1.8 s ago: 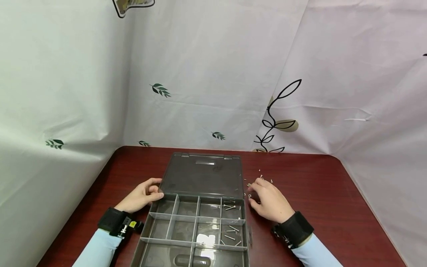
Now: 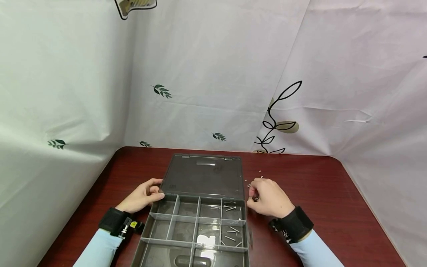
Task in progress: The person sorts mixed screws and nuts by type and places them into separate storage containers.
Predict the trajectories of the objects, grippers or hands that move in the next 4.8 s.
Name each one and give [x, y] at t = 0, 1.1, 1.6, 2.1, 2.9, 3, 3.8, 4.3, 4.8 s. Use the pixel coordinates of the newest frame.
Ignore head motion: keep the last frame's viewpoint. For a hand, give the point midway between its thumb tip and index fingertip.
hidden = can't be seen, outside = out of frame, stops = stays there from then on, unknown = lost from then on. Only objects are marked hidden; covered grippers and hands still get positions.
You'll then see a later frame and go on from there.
small silver nut: [250, 198] [216, 252] [216, 252] [216, 252] [216, 252] [216, 252] hidden hidden hidden
small silver nut: [256, 199] [256, 199] [256, 199] [256, 200] [256, 201] [256, 201] [236, 249] hidden hidden
right hand: [255, 201] [224, 246] [246, 205] [259, 199] [260, 204] [261, 204] [239, 253] [227, 260] [251, 211]

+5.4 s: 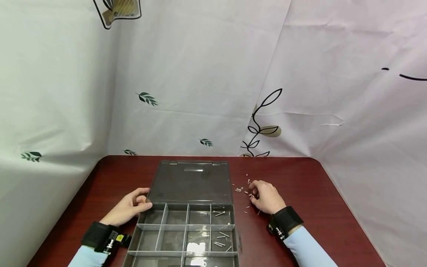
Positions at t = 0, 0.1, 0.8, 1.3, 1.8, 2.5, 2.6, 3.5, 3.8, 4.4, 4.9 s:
small silver nut: [253, 197] [253, 197] [253, 196] [240, 224] [204, 264] stops
right hand: [252, 196] [252, 196] [256, 198] [245, 227] outside [219, 260] [224, 248] [241, 191] [242, 190] [247, 192] [243, 194]

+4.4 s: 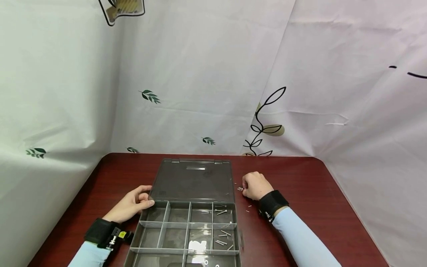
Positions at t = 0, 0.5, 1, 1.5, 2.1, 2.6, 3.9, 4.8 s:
small silver nut: [244, 188] [239, 192] [229, 230] hidden hidden hidden hidden hidden
right hand: [249, 191] [245, 193] [233, 232] [218, 266] [224, 244] [239, 203] [245, 192] [245, 198]

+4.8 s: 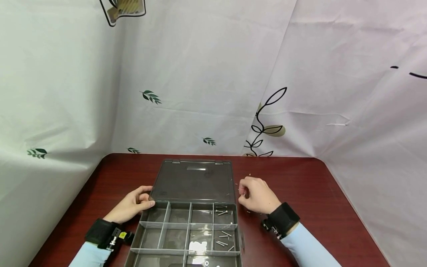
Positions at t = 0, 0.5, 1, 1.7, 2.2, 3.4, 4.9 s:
small silver nut: [241, 196] [230, 233] hidden hidden hidden hidden hidden
right hand: [245, 198] [234, 236] [217, 264] [237, 209] [240, 192] [247, 193] [234, 238]

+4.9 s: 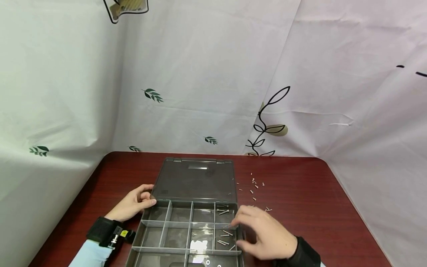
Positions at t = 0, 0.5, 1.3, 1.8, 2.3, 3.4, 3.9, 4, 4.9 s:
thin silver screw: [267, 208] [266, 209] [265, 211] [263, 208] [243, 207] hidden hidden hidden hidden
right hand: [235, 238] [252, 207] [269, 213] [269, 210] [248, 209] [240, 200] [270, 214] [271, 214] [275, 219]

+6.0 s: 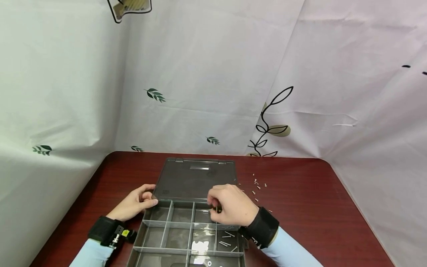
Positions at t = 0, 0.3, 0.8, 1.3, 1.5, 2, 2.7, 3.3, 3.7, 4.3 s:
thin silver screw: hidden hidden hidden [270, 209] [270, 209] [269, 213] [223, 218] hidden hidden hidden
right hand: [213, 211] [215, 204] [253, 196] [271, 211] [272, 213] [274, 216] [228, 221] [199, 235] [222, 208] [242, 190]

